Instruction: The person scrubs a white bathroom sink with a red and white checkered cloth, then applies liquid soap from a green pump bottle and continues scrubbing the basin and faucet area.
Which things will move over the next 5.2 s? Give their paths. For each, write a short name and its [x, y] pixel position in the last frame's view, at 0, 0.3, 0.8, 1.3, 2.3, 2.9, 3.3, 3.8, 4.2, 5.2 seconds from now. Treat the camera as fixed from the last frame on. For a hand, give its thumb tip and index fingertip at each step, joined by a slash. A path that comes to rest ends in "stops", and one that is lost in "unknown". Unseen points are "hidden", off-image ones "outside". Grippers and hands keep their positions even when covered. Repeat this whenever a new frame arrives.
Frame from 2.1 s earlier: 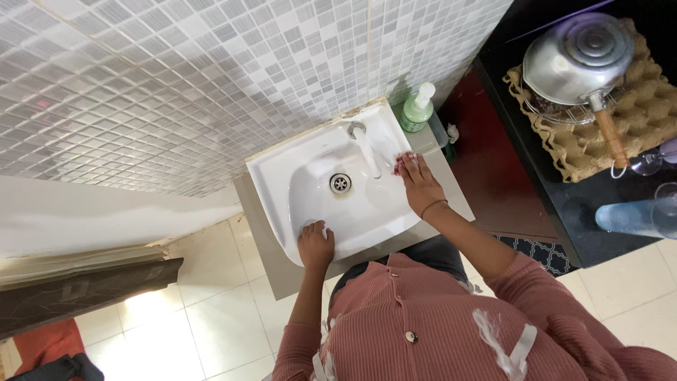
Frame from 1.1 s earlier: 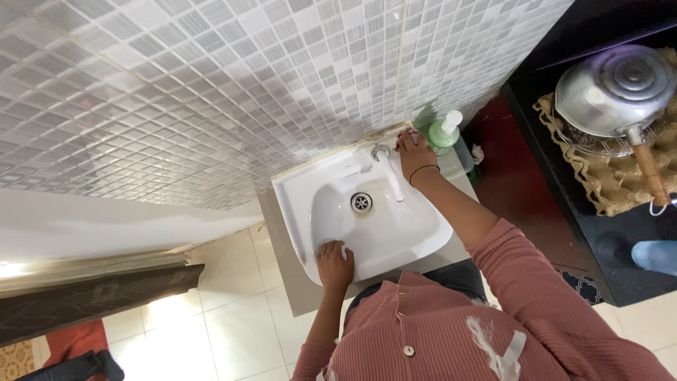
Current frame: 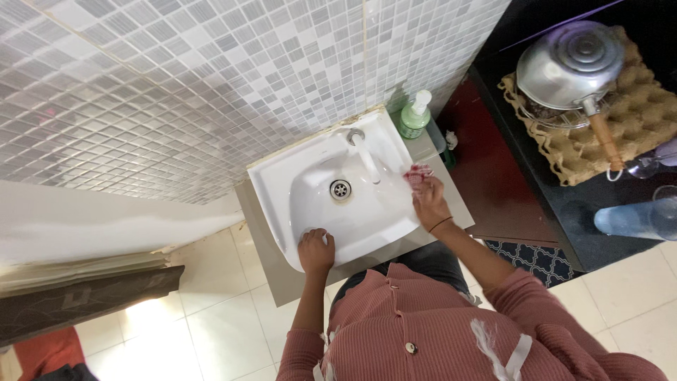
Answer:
red and white checkered cloth: [418, 176] [396, 136] [365, 122] [383, 160] [399, 186] [374, 142] [383, 144] [400, 184] [402, 175] [420, 172]
right hand: [414, 196]/[426, 183] [395, 157]/[403, 139] [367, 138]/[366, 117] [394, 179]/[383, 162] [398, 207]/[401, 185] [381, 165]/[373, 143] [390, 160]/[384, 141] [407, 208]/[403, 184] [409, 199]/[403, 177] [416, 190]/[423, 169]

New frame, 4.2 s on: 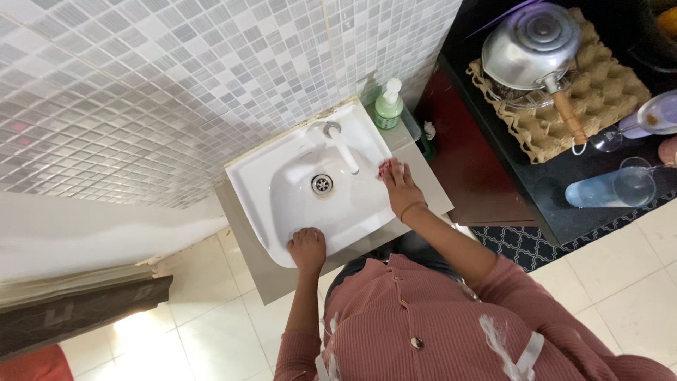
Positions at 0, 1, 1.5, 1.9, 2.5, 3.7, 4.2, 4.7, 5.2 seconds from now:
red and white checkered cloth: [386, 168] [404, 165] [413, 197] [417, 178] [407, 166] [425, 197] [438, 189] [430, 191] [415, 196]
green soap pump bottle: [388, 108] [388, 108] [388, 108] [388, 108] [388, 108] [426, 135] [420, 126] [213, 215] [212, 233]
clear plastic container: [402, 127] [402, 127] [402, 127] [402, 127] [398, 130] [426, 158] [439, 134] [417, 139] [386, 161]
left hand: [316, 232]/[315, 234] [324, 227]/[322, 228] [325, 226]/[322, 226] [325, 228]/[321, 228] [327, 231]/[322, 232] [438, 148]/[423, 119] [402, 120]/[402, 111] [180, 222]/[177, 213] [185, 235]/[180, 231]
right hand: [395, 191]/[387, 170] [401, 183]/[407, 161] [411, 214]/[411, 198] [424, 179]/[420, 174] [407, 146]/[414, 145] [435, 181]/[432, 165] [448, 172]/[448, 154] [439, 173]/[441, 150] [420, 184]/[421, 158]

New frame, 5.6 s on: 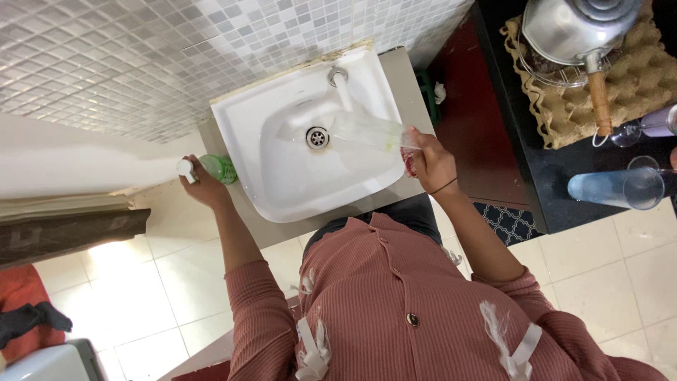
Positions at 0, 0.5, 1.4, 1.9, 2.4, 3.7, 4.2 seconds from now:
red and white checkered cloth: [409, 160] [392, 150] [440, 153] [445, 139] hidden hidden hidden
clear plastic container: [370, 132] [351, 142] [314, 148] [303, 153] [289, 161] [290, 150] [291, 155]
left hand: [192, 159]/[191, 158] [261, 192]/[226, 203] [296, 172]/[293, 165] [290, 176]/[294, 175] [273, 181]/[288, 187] [277, 167]/[287, 165] [275, 171]/[284, 169]
right hand: [418, 149]/[414, 129] [403, 152]/[392, 128] [447, 148]/[448, 142] [443, 141]/[447, 124] [415, 117]/[409, 112] [371, 114]/[371, 104] [380, 113]/[381, 100]

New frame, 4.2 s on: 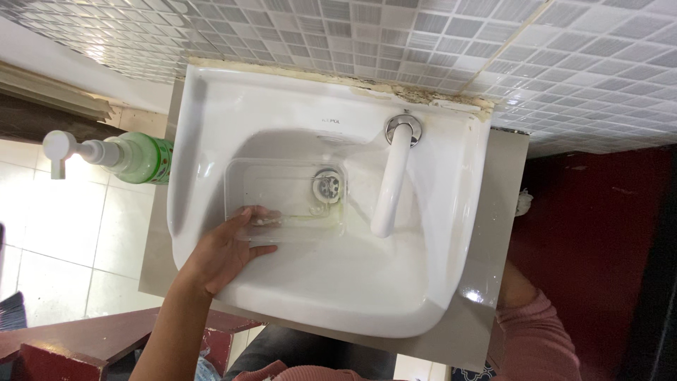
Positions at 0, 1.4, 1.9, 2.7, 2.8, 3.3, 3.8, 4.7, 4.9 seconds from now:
red and white checkered cloth: hidden [371, 247] [328, 237] [302, 248] [318, 237] [298, 253] [291, 229] [383, 246] [378, 253]
clear plastic container: [284, 199] [288, 189] [310, 219] [319, 201] [320, 195] [302, 208] [320, 222] [314, 196] [318, 197]
left hand: [246, 208]/[262, 211] [251, 213]/[242, 184] [274, 235]/[269, 193] [265, 193]/[281, 185] [278, 201]/[293, 191] [249, 204]/[291, 204] [268, 205]/[297, 210] [256, 170]/[264, 155] [290, 196]/[283, 167]
right hand: [446, 191]/[458, 176] [367, 270]/[382, 236] [338, 250]/[346, 239] [323, 262]/[308, 247] [328, 251]/[322, 236] [309, 286]/[296, 265] [285, 264]/[274, 243] [382, 238]/[416, 218] [377, 235]/[378, 224]

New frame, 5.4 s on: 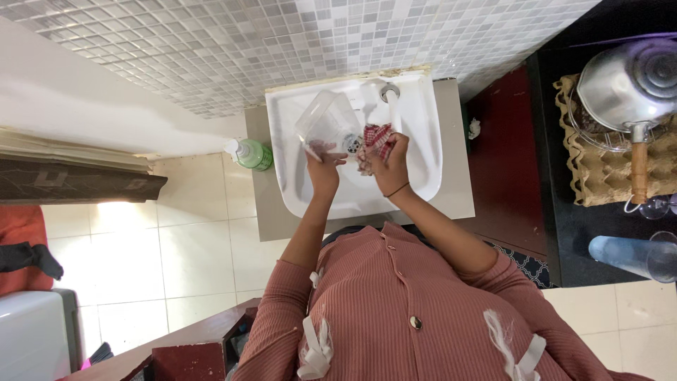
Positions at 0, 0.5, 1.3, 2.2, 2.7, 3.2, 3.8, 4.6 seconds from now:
red and white checkered cloth: [374, 146] [356, 136] [360, 142] [383, 156] [371, 163] [387, 127] [345, 156] [361, 149]
clear plastic container: [329, 125] [353, 110] [348, 122] [355, 119] [360, 121] [349, 130] [371, 135] [355, 137]
left hand: [324, 154]/[322, 144] [347, 150]/[339, 135] [337, 149]/[339, 136] [338, 144]/[338, 147] [348, 155]/[337, 141] [330, 160]/[329, 144] [348, 166]/[348, 147] [327, 168]/[328, 148]
right hand: [371, 152]/[389, 140] [359, 150]/[347, 132] [368, 161]/[356, 141] [392, 169]/[389, 146] [367, 158]/[368, 158] [382, 149]/[393, 121] [356, 171]/[346, 166] [370, 157]/[357, 150]

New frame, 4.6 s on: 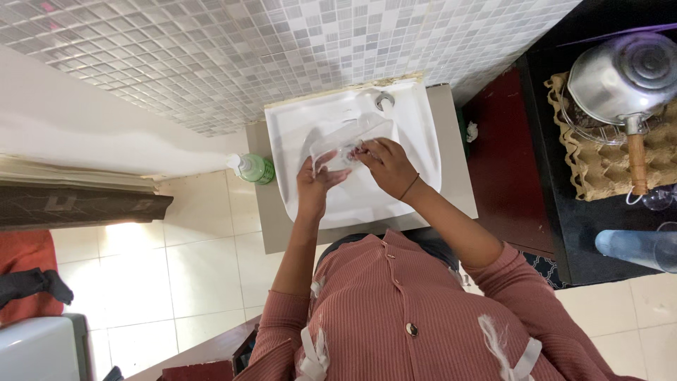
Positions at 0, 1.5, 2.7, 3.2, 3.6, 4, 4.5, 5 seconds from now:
red and white checkered cloth: [359, 153] [342, 128] [377, 144] [373, 168] [426, 171] [418, 193] [418, 192] [400, 161]
clear plastic container: [352, 142] [337, 122] [361, 141] [328, 132] [340, 167] [365, 170] [379, 152] [347, 157]
left hand: [326, 173]/[326, 154] [332, 167]/[328, 149] [360, 172]/[368, 170] [334, 157]/[332, 159] [327, 191]/[324, 173] [373, 170]/[365, 174] [391, 164]/[375, 144] [330, 163]/[325, 146]
right hand: [368, 160]/[354, 154] [357, 141]/[344, 129] [382, 134]/[375, 119] [379, 153]/[373, 143] [439, 157]/[436, 148] [427, 181]/[425, 173] [422, 184]/[420, 177] [394, 168]/[401, 150]

